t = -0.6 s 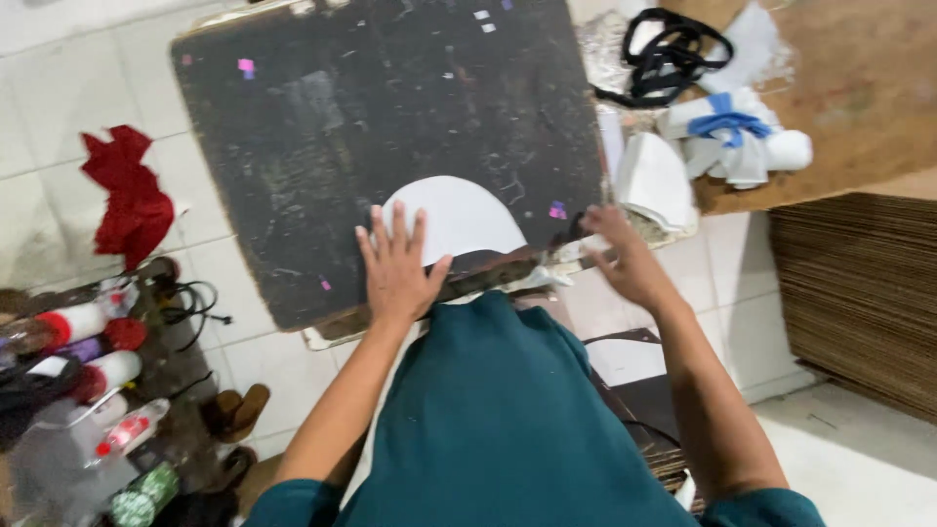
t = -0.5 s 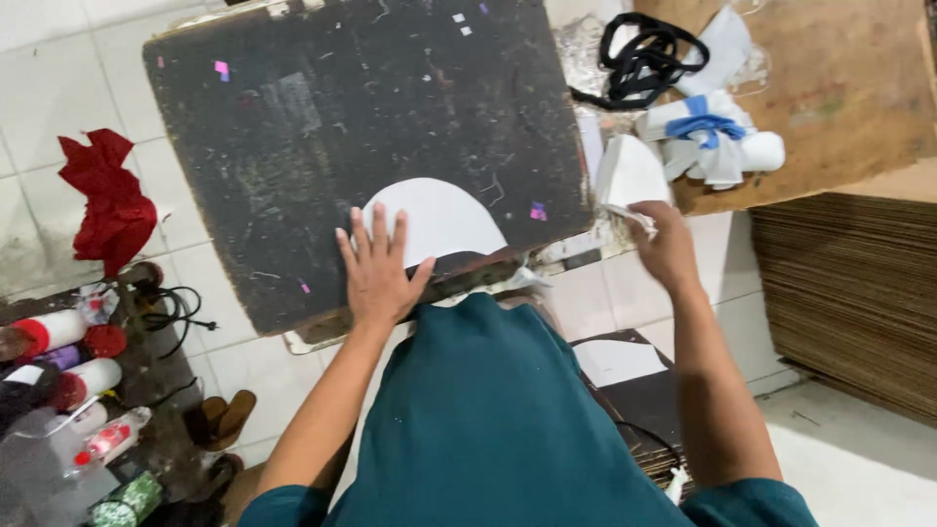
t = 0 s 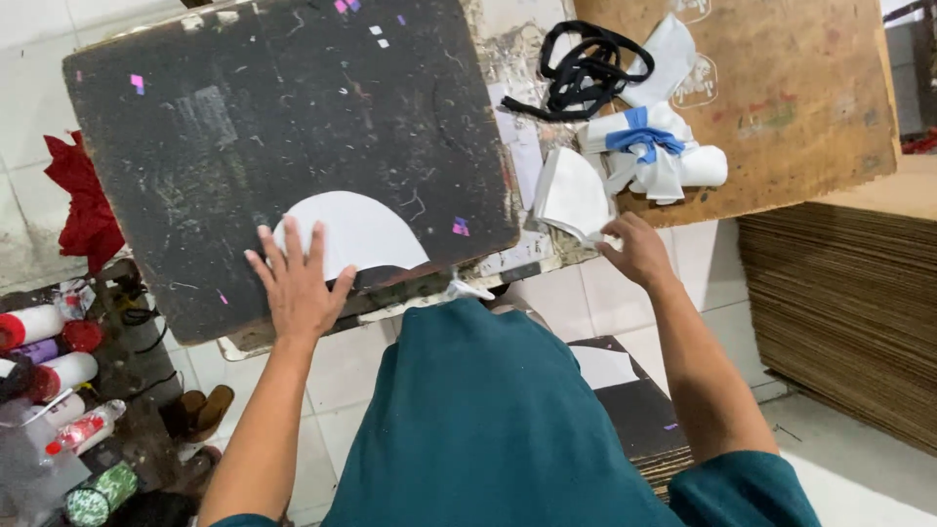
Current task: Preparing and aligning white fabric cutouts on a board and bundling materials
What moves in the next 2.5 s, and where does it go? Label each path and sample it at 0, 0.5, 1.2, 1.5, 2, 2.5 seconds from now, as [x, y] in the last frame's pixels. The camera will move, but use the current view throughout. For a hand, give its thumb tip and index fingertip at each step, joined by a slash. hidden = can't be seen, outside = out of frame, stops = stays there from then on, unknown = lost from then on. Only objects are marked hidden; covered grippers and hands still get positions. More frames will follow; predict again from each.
white fabric cutout: [577, 193] [583, 190] [586, 190] [583, 188] [599, 179] [480, 220]
left hand: [355, 269]/[319, 227] [377, 273]/[326, 249] [384, 267]/[330, 247] [383, 266]/[330, 247] [378, 271]/[327, 250] [331, 284]/[297, 253]
right hand: [599, 246]/[603, 232] [600, 237]/[605, 224] [596, 240]/[601, 229] [596, 234]/[598, 229] [638, 159]/[634, 151] [501, 172]/[478, 160]

